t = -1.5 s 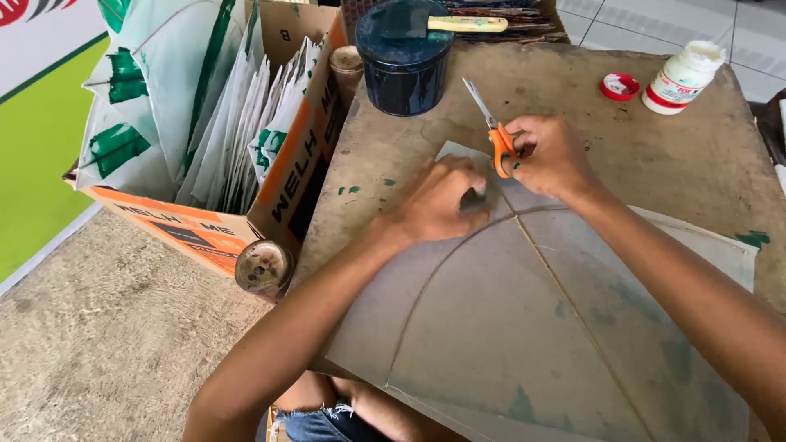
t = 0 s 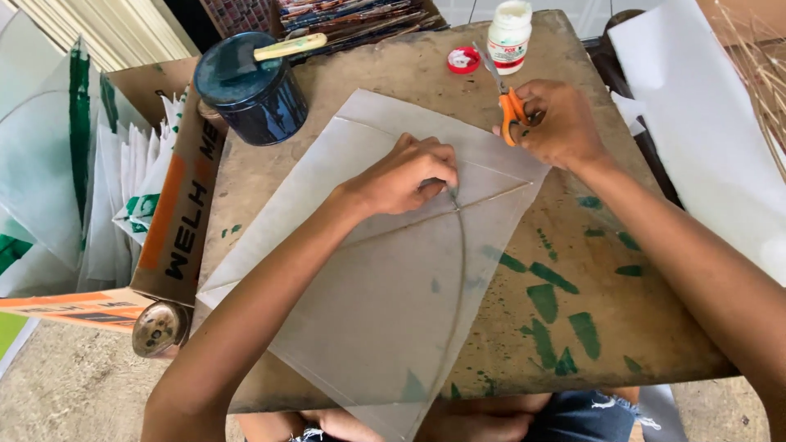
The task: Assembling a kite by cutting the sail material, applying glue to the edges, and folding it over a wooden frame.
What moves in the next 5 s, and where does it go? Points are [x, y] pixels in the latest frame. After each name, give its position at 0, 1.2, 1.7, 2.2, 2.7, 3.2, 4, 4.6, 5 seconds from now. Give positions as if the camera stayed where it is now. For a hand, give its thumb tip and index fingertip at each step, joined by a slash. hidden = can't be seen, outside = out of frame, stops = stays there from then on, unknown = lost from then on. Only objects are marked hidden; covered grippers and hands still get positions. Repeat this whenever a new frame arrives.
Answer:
white translucent kite with wooden frame: [387, 236] [380, 217] [383, 215] [390, 209] stops
orange-handled scissors: [506, 96] [533, 113] [534, 108] [550, 91] [545, 113] [546, 127] [541, 132] [553, 118] [562, 111]
left hand: [437, 183]/[448, 195] [491, 146]/[499, 141] [493, 151]/[503, 140] [488, 119]/[495, 108] [475, 113]/[476, 104] [476, 118]/[479, 116] [525, 133]/[525, 131] [523, 132]/[538, 120] [521, 127]/[530, 121]
right hand: [495, 130]/[505, 111] [534, 151]/[533, 124] [530, 146]/[530, 119] [528, 131]/[540, 107] [540, 151]/[539, 128] [529, 176]/[548, 140] [552, 173]/[546, 136] [556, 162]/[548, 132] [563, 154]/[556, 128]

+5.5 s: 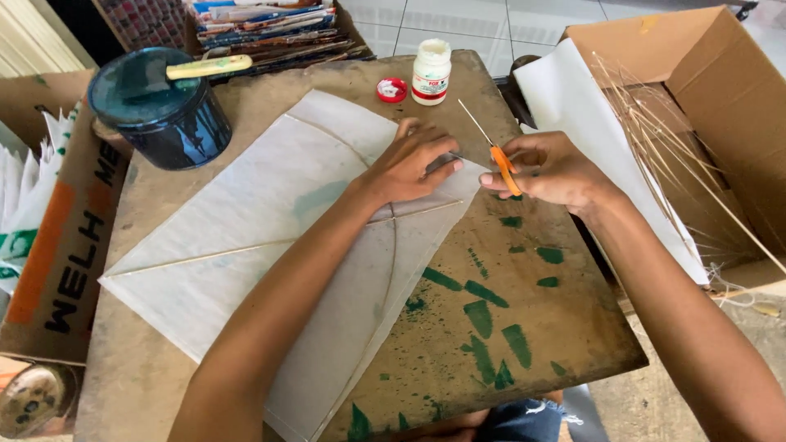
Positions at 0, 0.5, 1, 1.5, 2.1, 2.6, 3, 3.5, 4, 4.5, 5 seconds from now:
orange-handled scissors: [494, 147] [503, 151] [507, 156] [513, 173] [522, 185] [505, 185] [496, 179] stops
left hand: [457, 165]/[456, 155] [459, 160]/[454, 159] [452, 138]/[438, 142] [457, 147]/[449, 146] [459, 139]/[446, 142] [465, 144]/[451, 150] [464, 140]/[461, 142] [464, 140]/[461, 142] [467, 140]/[450, 148] stops
right hand: [481, 185]/[488, 168] [494, 179]/[501, 180] [507, 189]/[505, 189] [520, 207]/[526, 205] [538, 216]/[545, 217] [518, 216]/[529, 217] [510, 207]/[510, 204] [511, 204]/[506, 202] [506, 208]/[524, 209] stops

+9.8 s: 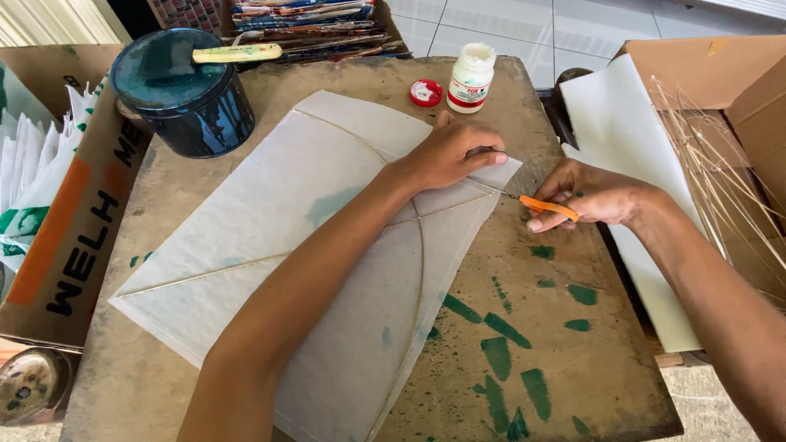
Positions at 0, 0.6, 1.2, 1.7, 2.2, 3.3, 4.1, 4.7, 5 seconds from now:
white translucent kite with wooden frame: [341, 239] [342, 240] [343, 239] [343, 241] [342, 244] [332, 275] stops
orange-handled scissors: [519, 199] [515, 198] [511, 195] [513, 197] [512, 200] [498, 212] [497, 211] [503, 206] [506, 206]
left hand: [506, 157]/[491, 164] [507, 157]/[492, 164] [506, 155]/[492, 162] [494, 154]/[460, 153] [412, 156]/[409, 153] [392, 189]/[394, 194] [451, 181]/[442, 175] [452, 163]/[459, 168] [460, 172]/[449, 167]
right hand: [530, 233]/[547, 236] [525, 227]/[546, 230] [522, 227]/[539, 232] [522, 230]/[547, 232] [525, 236]/[538, 237] [511, 247]/[533, 243] [509, 245]/[535, 243] [513, 242]/[532, 244] [516, 242]/[534, 243]

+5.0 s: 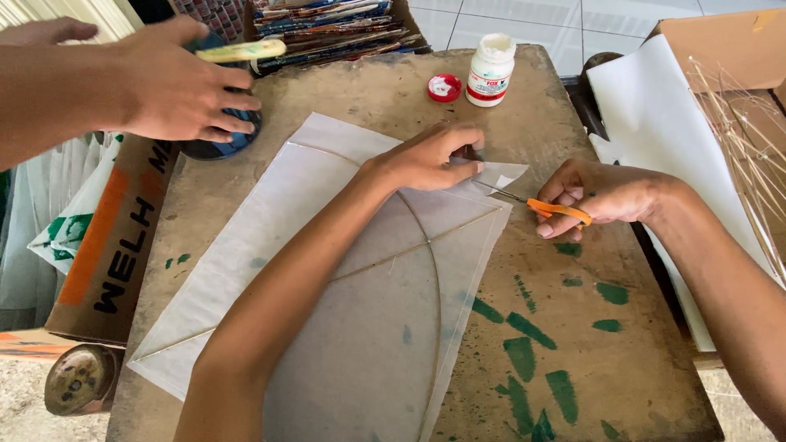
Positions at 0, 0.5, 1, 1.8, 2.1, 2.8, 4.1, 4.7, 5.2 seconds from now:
orange-handled scissors: [528, 201] [525, 207] [513, 200] [513, 201] [511, 201] [503, 199] [496, 197] [485, 192] [484, 190]
right hand: [540, 239]/[559, 239] [541, 243]/[555, 243] [524, 238]/[535, 238] [527, 237]/[545, 236] [523, 235]/[545, 235] [515, 233]/[538, 233] [509, 228]/[540, 224] [500, 225]/[498, 221] [500, 222]/[499, 217]

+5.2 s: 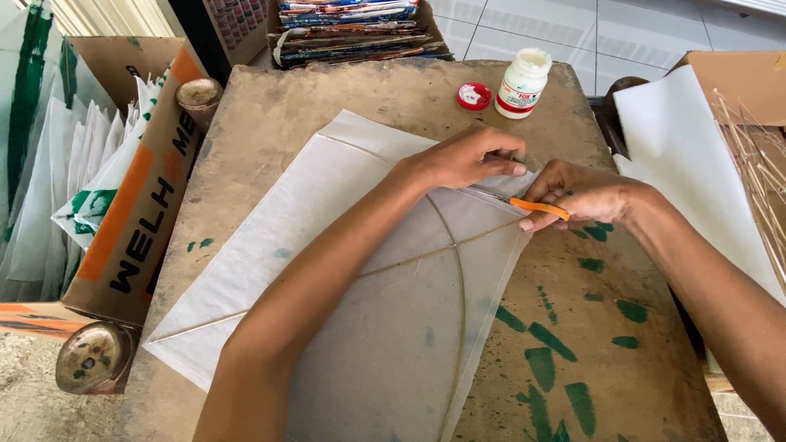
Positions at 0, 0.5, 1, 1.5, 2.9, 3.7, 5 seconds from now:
orange-handled scissors: [511, 200] [506, 199] [508, 201] [508, 203] [496, 197] [496, 195] [485, 190]
left hand: [524, 170]/[509, 172] [525, 170]/[507, 172] [525, 171]/[506, 173] [492, 146]/[449, 145] [490, 149]/[459, 152] [490, 151]/[458, 152] [488, 151]/[469, 155]
right hand: [524, 233]/[523, 227] [517, 231]/[520, 228] [520, 234]/[522, 230] [519, 235]/[548, 234] [505, 226]/[527, 226] [506, 226]/[537, 224] [495, 219]/[502, 216]

